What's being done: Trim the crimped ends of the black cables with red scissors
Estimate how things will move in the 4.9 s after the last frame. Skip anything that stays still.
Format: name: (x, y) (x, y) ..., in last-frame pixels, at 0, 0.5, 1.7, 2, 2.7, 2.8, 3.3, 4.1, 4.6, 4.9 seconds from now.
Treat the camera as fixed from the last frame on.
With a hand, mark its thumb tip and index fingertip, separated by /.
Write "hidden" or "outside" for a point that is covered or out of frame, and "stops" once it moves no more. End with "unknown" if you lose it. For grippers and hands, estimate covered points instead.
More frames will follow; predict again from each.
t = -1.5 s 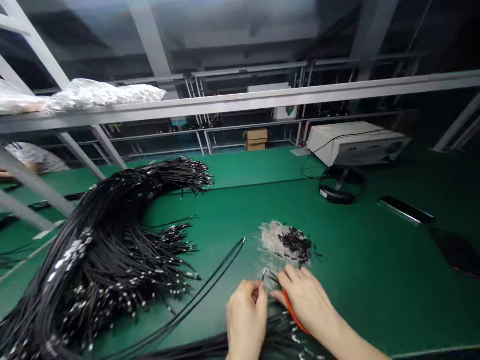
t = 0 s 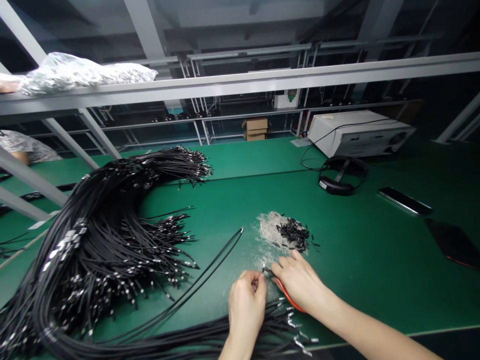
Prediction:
red-handled scissors: (283, 289) (284, 287) (299, 281) (293, 301) (285, 296) (295, 293) (284, 296) (292, 280) (296, 285) (299, 287)
black cable with crimped end: (261, 274) (262, 275) (270, 281) (265, 275) (265, 283) (265, 276) (264, 275) (265, 273) (266, 277) (265, 278)
left hand: (261, 275)/(265, 283) (261, 276)/(265, 284) (272, 285)/(272, 298) (268, 278)/(269, 288) (268, 283)/(269, 293) (267, 279)/(268, 289) (267, 275)/(268, 282) (268, 275)/(270, 279) (266, 285)/(270, 289) (265, 287)/(267, 289)
right hand: (277, 275)/(278, 277) (279, 269)/(278, 274) (277, 270)/(279, 277) (280, 286)/(286, 285) (276, 276)/(277, 284) (280, 272)/(282, 277) (275, 282)/(279, 280) (273, 263)/(274, 269) (273, 277)/(268, 273) (274, 276)/(271, 281)

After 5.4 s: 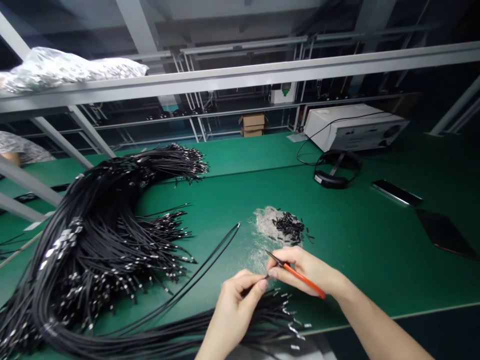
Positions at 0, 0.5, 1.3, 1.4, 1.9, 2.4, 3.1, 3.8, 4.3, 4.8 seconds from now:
red-handled scissors: (295, 274) (292, 294) (286, 288) (283, 293) (281, 287) (289, 279) (303, 277) (266, 279) (283, 283) (280, 276)
black cable with crimped end: (265, 278) (263, 270) (261, 266) (260, 265) (261, 268) (262, 268) hidden hidden hidden hidden
black cable with crimped end: (222, 252) (222, 252) (222, 252) (222, 252) (222, 252) (222, 252) (236, 238) (256, 272) (258, 264) (259, 264)
left hand: (266, 282)/(273, 285) (264, 277)/(268, 276) (262, 271)/(265, 279) (262, 269)/(264, 281) (264, 270)/(264, 284) (266, 274)/(268, 282) (233, 241)/(233, 244) (260, 272)/(262, 281) (262, 267)/(263, 277) (263, 265)/(264, 274)
right hand: (272, 271)/(273, 278) (277, 288)/(285, 278) (275, 272)/(281, 273) (274, 276)/(278, 275) (280, 270)/(277, 273) (272, 262)/(273, 256) (282, 259)/(284, 263) (263, 259)/(264, 269) (272, 279)/(278, 271) (272, 268)/(276, 267)

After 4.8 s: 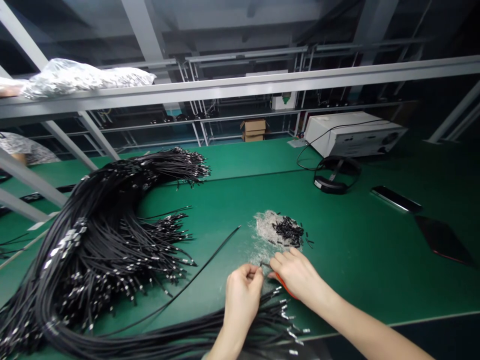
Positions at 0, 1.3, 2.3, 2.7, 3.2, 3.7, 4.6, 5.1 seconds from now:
red-handled scissors: (280, 280) (285, 274) (282, 282) (281, 284) (289, 284) (283, 291) (286, 287) (282, 291)
right hand: (272, 272)/(276, 271) (263, 262)/(262, 266) (272, 267)/(273, 274) (275, 267)/(277, 276) (276, 268)/(279, 267) (274, 285)/(278, 274) (276, 280)/(281, 276) (275, 278)/(278, 274)

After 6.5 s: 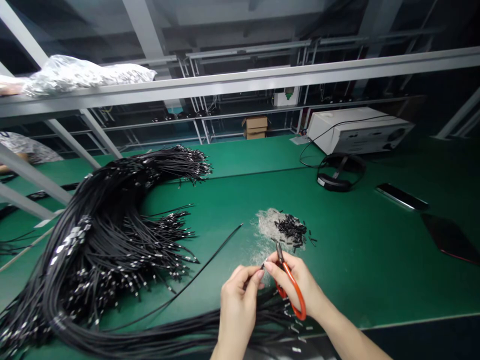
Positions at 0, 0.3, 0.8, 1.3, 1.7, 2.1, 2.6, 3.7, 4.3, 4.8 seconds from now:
red-handled scissors: (289, 280) (288, 282) (288, 279) (279, 282) (281, 281) (281, 281) (296, 279) (275, 272) (281, 270) (273, 276)
black cable with crimped end: (262, 267) (262, 267) (262, 265) (261, 265) (262, 266) (262, 266) (276, 308) hidden hidden hidden
black cable with crimped end: (220, 249) (220, 249) (220, 249) (220, 249) (220, 249) (220, 249) (220, 249) (257, 261) stops
left hand: (261, 273)/(265, 274) (261, 271)/(266, 275) (264, 268)/(266, 276) (265, 266)/(266, 276) (266, 267)/(267, 277) (267, 266)/(264, 277) (288, 311)/(286, 301) (260, 265)/(263, 259) (258, 260)/(259, 265) (261, 260)/(261, 266)
right hand: (268, 264)/(269, 270) (270, 264)/(270, 271) (274, 261)/(273, 267) (275, 264)/(274, 270) (276, 264)/(278, 271) (279, 264)/(277, 268) (280, 261)/(281, 259) (259, 250)/(259, 260) (270, 255)/(275, 257) (269, 262)/(270, 266)

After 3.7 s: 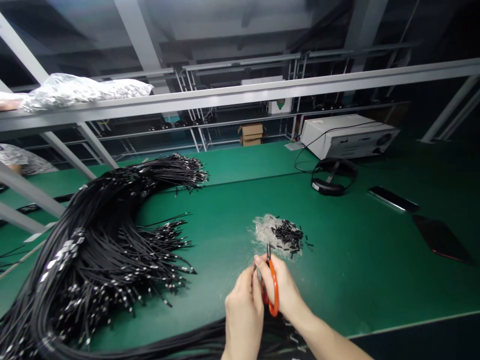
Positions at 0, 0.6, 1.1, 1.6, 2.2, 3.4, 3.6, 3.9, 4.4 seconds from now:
red-handled scissors: (272, 280) (279, 278) (272, 284) (277, 283) (286, 277) (278, 288) (277, 285) (278, 285) (283, 279)
left hand: (257, 274)/(260, 267) (256, 268)/(257, 273) (258, 268)/(259, 274) (259, 267)/(260, 273) (266, 273)/(267, 283) (263, 270)/(265, 286) (264, 272)/(264, 288) (263, 271)/(265, 285) (258, 275)/(260, 278)
right hand: (256, 258)/(257, 268) (268, 262)/(272, 265) (267, 269)/(268, 273) (267, 270)/(272, 275) (265, 259)/(268, 272) (268, 282)/(273, 276) (269, 273)/(272, 275) (270, 271)/(274, 275) (262, 266)/(263, 272)

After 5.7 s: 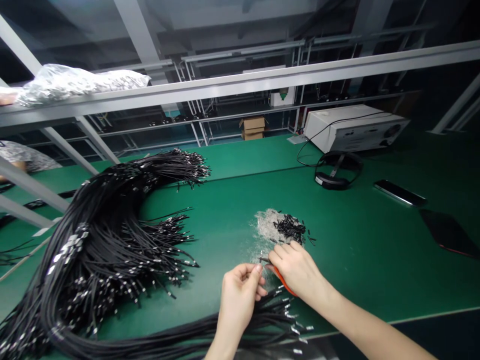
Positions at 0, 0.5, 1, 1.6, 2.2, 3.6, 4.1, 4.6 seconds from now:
red-handled scissors: (278, 275) (283, 270) (285, 273) (274, 260) (292, 277) (284, 284) (286, 279) (291, 284)
black cable with crimped end: (259, 263) (261, 262) (263, 264) (262, 266) (262, 264) (262, 267) (264, 267) (264, 271)
left hand: (263, 265)/(263, 274) (265, 266)/(264, 274) (267, 267)/(265, 275) (261, 269)/(263, 277) (263, 271)/(265, 274) (265, 273)/(267, 282) (264, 274)/(267, 277) (265, 277)/(264, 276)
right hand: (270, 263)/(273, 264) (274, 260)/(278, 261) (280, 258)/(281, 264) (282, 260)/(281, 262) (290, 273)/(281, 262) (276, 275)/(273, 264) (269, 265)/(270, 263) (270, 269)/(270, 271)

